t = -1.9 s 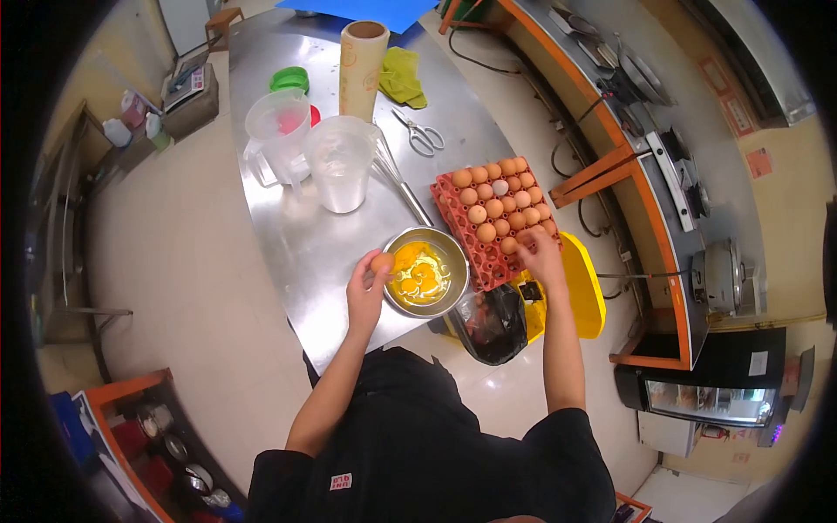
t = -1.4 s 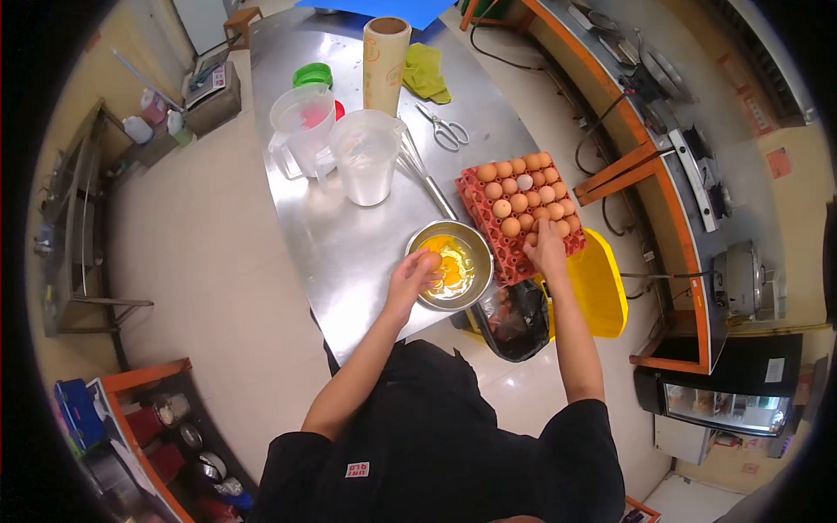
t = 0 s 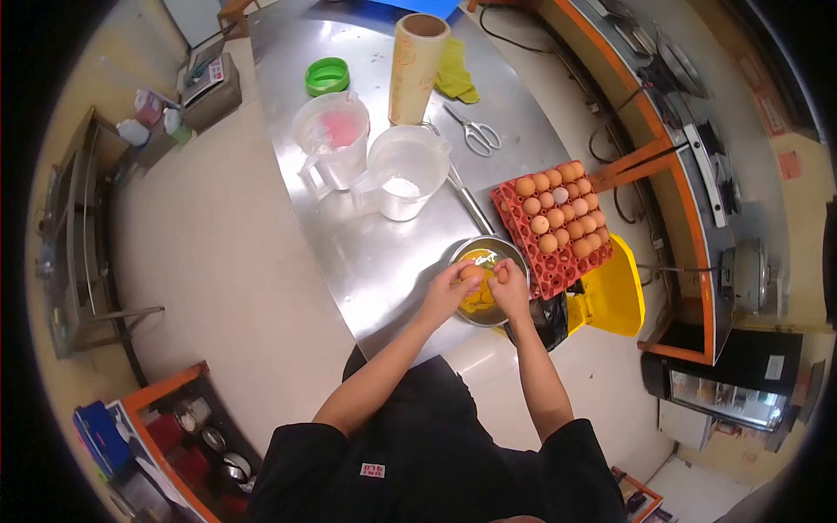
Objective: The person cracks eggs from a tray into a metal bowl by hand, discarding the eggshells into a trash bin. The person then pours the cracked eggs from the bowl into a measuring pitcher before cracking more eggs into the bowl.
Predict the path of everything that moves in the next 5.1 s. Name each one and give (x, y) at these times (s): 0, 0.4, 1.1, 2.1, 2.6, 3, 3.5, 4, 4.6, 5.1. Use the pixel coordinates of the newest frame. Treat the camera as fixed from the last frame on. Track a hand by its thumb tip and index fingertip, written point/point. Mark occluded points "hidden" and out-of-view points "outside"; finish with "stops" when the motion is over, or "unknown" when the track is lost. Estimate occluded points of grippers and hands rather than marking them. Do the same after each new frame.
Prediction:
brown egg: (471, 273) (468, 278) (468, 276) (465, 273) (478, 278) (474, 272) (466, 269) (462, 272) (452, 269) (464, 280)
brown egg: (582, 247) (582, 247) (582, 247) (574, 260) (496, 271) (502, 273) (496, 275) (523, 258) (555, 292) hidden
left hand: (475, 278)/(473, 262) (471, 281)/(469, 265) (471, 279)/(469, 263) (468, 276)/(466, 261) (481, 281)/(478, 265) (479, 277)/(476, 260) (469, 275)/(466, 256) (466, 277)/(462, 259) (457, 271)/(454, 254) (467, 283)/(464, 266)
right hand: (492, 278)/(499, 270) (506, 289)/(510, 261) (575, 308)/(587, 290) (582, 257)/(583, 244) (502, 268)/(491, 266) (503, 267)/(497, 262) (489, 282)/(494, 269) (519, 291)/(522, 256) (551, 307)/(554, 290) (586, 242)/(600, 231)

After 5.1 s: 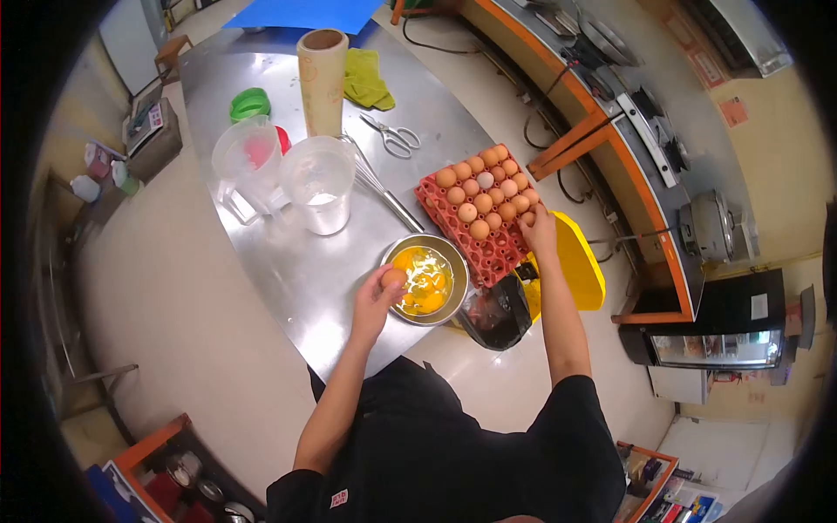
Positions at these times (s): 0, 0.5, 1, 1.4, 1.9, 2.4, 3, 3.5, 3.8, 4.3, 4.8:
brown egg: (394, 278) (400, 274) (396, 275) (402, 275) (398, 273) (392, 277) (397, 278) (394, 277) (414, 278) (405, 277) (393, 276)
brown egg: (527, 218) (482, 255) (434, 264) (435, 267) (436, 264) (448, 244) (503, 315) hidden hidden hidden hidden
brown egg: (538, 211) (538, 211) (538, 211) (538, 211) (538, 211) (538, 211) (538, 211) (538, 225) (435, 267) stops
left hand: (396, 281)/(392, 265) (403, 279)/(399, 261) (402, 281)/(398, 262) (406, 279)/(405, 264) (402, 277)/(399, 260) (395, 280)/(392, 262) (400, 281)/(396, 265) (396, 281)/(393, 265) (417, 280)/(413, 263) (411, 281)/(407, 265) (396, 280)/(394, 264)
right hand: (521, 220)/(533, 206) (493, 244)/(480, 240) (442, 253)/(429, 252) (436, 259)/(432, 259) (435, 286)/(437, 253) (456, 275)/(446, 237) (537, 229)/(545, 215) (542, 218)/(540, 211) (432, 262)/(426, 261) (434, 263)/(426, 264) (428, 278)/(431, 267)

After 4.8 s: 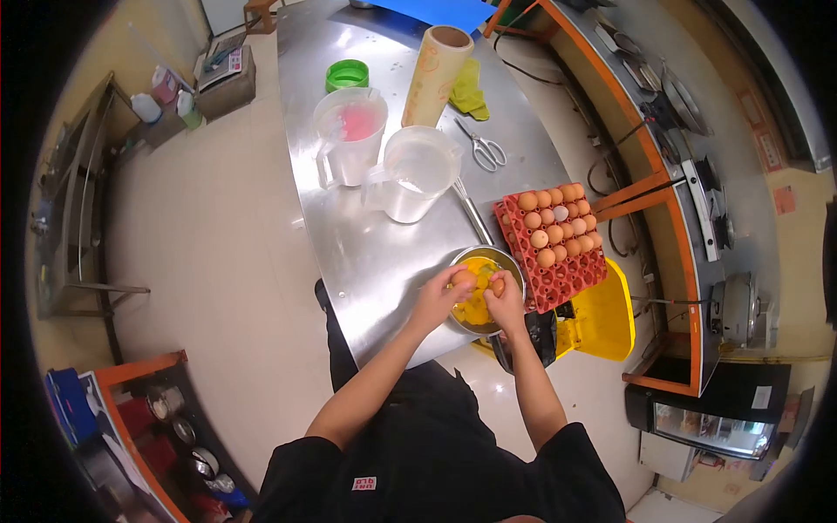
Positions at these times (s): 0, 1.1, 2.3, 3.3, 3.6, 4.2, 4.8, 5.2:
brown egg: (463, 278) (464, 278) (455, 351) hidden hidden (428, 343) (441, 352) (462, 303)
brown egg: (497, 284) (537, 320) (535, 372) hidden hidden (544, 372) hidden hidden
brown egg: (545, 258) (545, 258) (545, 258) (545, 258) (545, 258) (545, 258) (545, 273) (547, 289)
left hand: (466, 283)/(466, 268) (467, 283)/(467, 267) (455, 334)/(460, 347) (435, 334)/(435, 354) (433, 334)/(434, 355) (422, 325)/(439, 344) (437, 337)/(450, 353) (460, 298)/(470, 295)
right hand: (491, 290)/(496, 280) (534, 331)/(542, 312) (566, 443)/(565, 440) (455, 362)/(466, 359) (450, 366)/(460, 363) (536, 374)/(554, 370) (543, 279)/(556, 263) (561, 290)/(554, 276)

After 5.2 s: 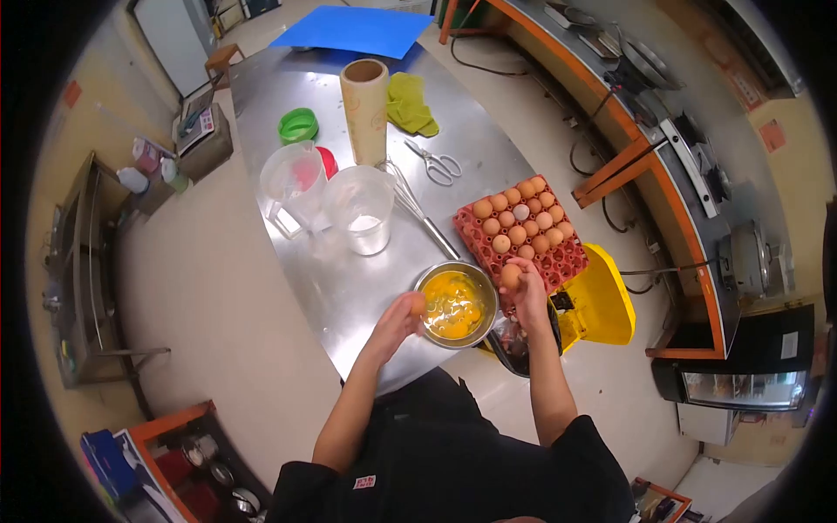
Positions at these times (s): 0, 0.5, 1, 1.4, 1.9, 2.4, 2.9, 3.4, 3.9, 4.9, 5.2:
brown egg: (415, 305) (441, 294) (443, 296) (430, 292) (428, 293) (427, 295) (427, 291) (426, 293) (443, 298) (429, 293) (429, 292)
brown egg: (511, 276) (464, 292) (463, 294) (467, 292) (462, 292) (477, 269) (533, 334) hidden hidden hidden hidden
brown egg: (526, 252) (526, 252) (526, 252) (526, 252) (526, 252) (526, 252) (526, 252) (529, 252) (471, 293) (465, 295) (460, 298)
left hand: (409, 300)/(424, 296) (448, 297)/(445, 285) (452, 298)/(446, 285) (436, 293)/(433, 282) (434, 293)/(432, 284) (432, 294)/(431, 285) (430, 290)/(431, 281) (430, 290)/(429, 282) (447, 297)/(445, 288) (433, 293)/(432, 284) (432, 291)/(432, 282)
right hand: (523, 274)/(513, 261) (472, 286)/(459, 281) (467, 290)/(455, 282) (459, 295)/(463, 284) (457, 305)/(462, 285) (472, 298)/(471, 264) (543, 312)/(551, 289) (524, 257)/(536, 242) (475, 286)/(468, 282) (458, 300)/(462, 292) (456, 305)/(459, 298)

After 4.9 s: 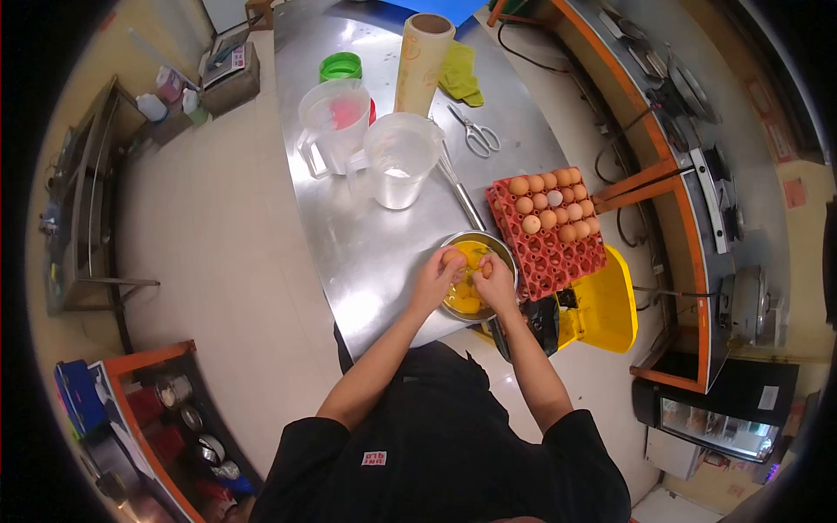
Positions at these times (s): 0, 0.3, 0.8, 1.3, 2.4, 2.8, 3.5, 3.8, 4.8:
right hand: (479, 272)/(484, 265) (476, 277)/(480, 270) (476, 278)/(480, 274) (479, 276)/(482, 272) (479, 274)/(482, 270) (480, 274)/(481, 272) (489, 275)/(486, 258) (495, 274)/(488, 254) (556, 330)/(560, 307)

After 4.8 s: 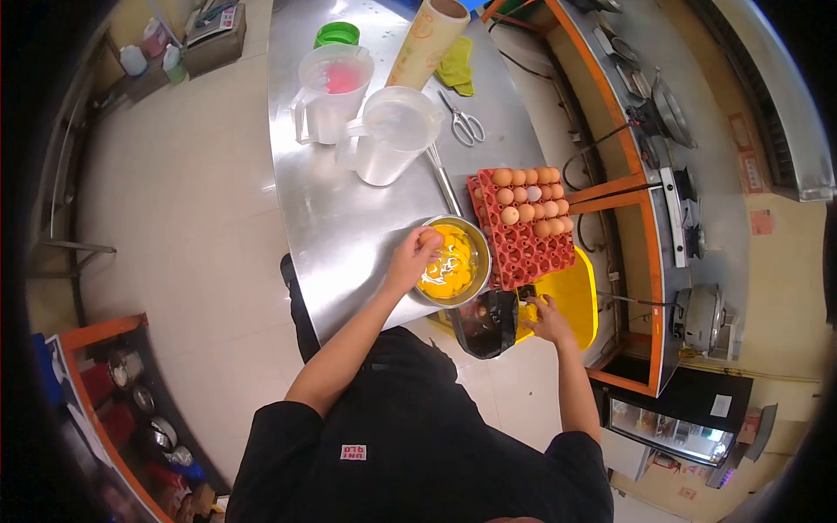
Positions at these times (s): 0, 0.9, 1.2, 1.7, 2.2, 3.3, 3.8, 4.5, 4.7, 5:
brown egg: (543, 229) (543, 229) (542, 228) (522, 247) (462, 249) (472, 244) (481, 311) hidden hidden hidden
brown egg: (556, 226) (556, 226) (556, 226) (556, 226) (556, 226) (556, 226) (556, 226) (556, 231) (499, 237) (472, 241)
right hand: (525, 321)/(530, 299) (575, 265)/(582, 260) (540, 227)/(553, 221) (533, 232)/(525, 232) (469, 236)/(457, 240) (468, 259)/(473, 237) (552, 238)/(568, 224) (559, 225)/(561, 220) (511, 229)/(498, 227) (475, 235)/(464, 232)

